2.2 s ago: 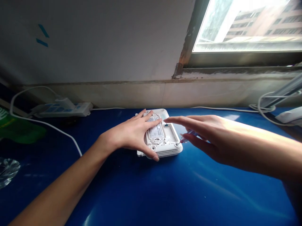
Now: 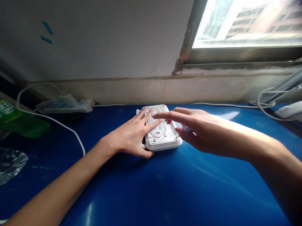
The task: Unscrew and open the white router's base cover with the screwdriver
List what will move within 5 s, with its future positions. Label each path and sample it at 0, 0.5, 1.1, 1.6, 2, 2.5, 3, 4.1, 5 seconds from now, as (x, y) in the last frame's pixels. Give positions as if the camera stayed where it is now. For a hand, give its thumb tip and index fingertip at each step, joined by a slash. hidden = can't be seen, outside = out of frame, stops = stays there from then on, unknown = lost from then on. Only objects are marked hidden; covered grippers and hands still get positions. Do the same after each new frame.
left hand: (150, 155)/(163, 119) (156, 154)/(163, 117) (156, 154)/(164, 118) (155, 155)/(164, 118) (154, 154)/(164, 118) (152, 155)/(163, 118) (157, 155)/(164, 118) (155, 155)/(164, 120) (150, 153)/(163, 120)
right hand: (179, 129)/(155, 112) (168, 128)/(159, 121) (174, 124)/(158, 109) (180, 128)/(156, 112) (179, 127)/(155, 113) (180, 129)/(157, 114) (176, 128)/(157, 117) (178, 133)/(158, 120) (179, 133)/(157, 118)

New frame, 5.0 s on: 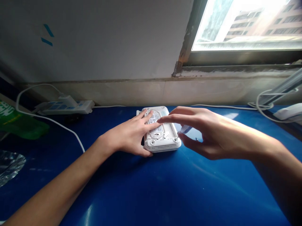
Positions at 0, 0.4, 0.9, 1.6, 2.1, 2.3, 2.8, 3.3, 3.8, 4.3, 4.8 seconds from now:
left hand: (150, 155)/(163, 122) (149, 155)/(164, 122) (149, 154)/(167, 124) (149, 152)/(169, 128) stops
right hand: (178, 135)/(157, 120) (180, 133)/(159, 118) (175, 130)/(161, 121) (179, 134)/(157, 118) (173, 131)/(160, 124) (177, 135)/(159, 122) (172, 136)/(163, 126) (172, 135)/(162, 124) (171, 132)/(161, 123) (174, 132)/(167, 129) (175, 131)/(163, 125)

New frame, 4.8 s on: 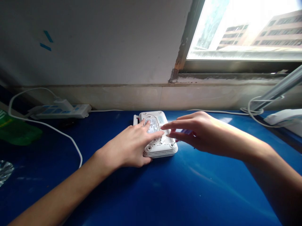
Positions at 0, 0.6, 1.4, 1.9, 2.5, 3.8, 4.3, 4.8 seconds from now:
clear-handled screwdriver: (183, 132) (181, 133) (179, 135) (178, 135) (175, 136) (210, 118) (224, 122) (222, 124)
left hand: (148, 158)/(165, 133) (148, 157)/(164, 134) (148, 156)/(164, 135) (148, 156)/(164, 134) (149, 155)/(164, 134) (167, 135)/(170, 136) (183, 135)/(183, 141) (189, 139)/(188, 144)
right hand: (171, 137)/(160, 131) (175, 137)/(154, 126) (173, 139)/(154, 131) (169, 140)/(157, 133) (174, 141)/(153, 127) (200, 125)/(195, 99) (217, 121)/(218, 104) (214, 124)/(214, 108)

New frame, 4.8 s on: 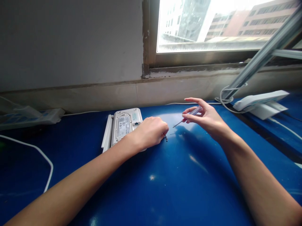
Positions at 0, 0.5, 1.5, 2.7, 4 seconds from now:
white router: (126, 130) (126, 131) (122, 132) (116, 134) (121, 133)
clear-handled screwdriver: (189, 116) (186, 117) (169, 126) (190, 118) (152, 126)
left hand: (162, 133)/(162, 138) (154, 134)/(152, 125) (112, 153)/(129, 126) (163, 135)/(167, 137) (126, 150)/(128, 121)
right hand: (181, 116)/(184, 100) (178, 117)/(181, 103) (163, 128)/(160, 107) (180, 119)/(184, 96) (149, 124)/(144, 125)

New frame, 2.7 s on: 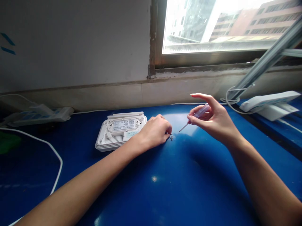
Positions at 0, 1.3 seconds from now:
clear-handled screwdriver: (195, 117) (158, 125)
left hand: (168, 134)/(172, 136) (132, 147)/(134, 119)
right hand: (186, 118)/(190, 96) (155, 122)/(150, 124)

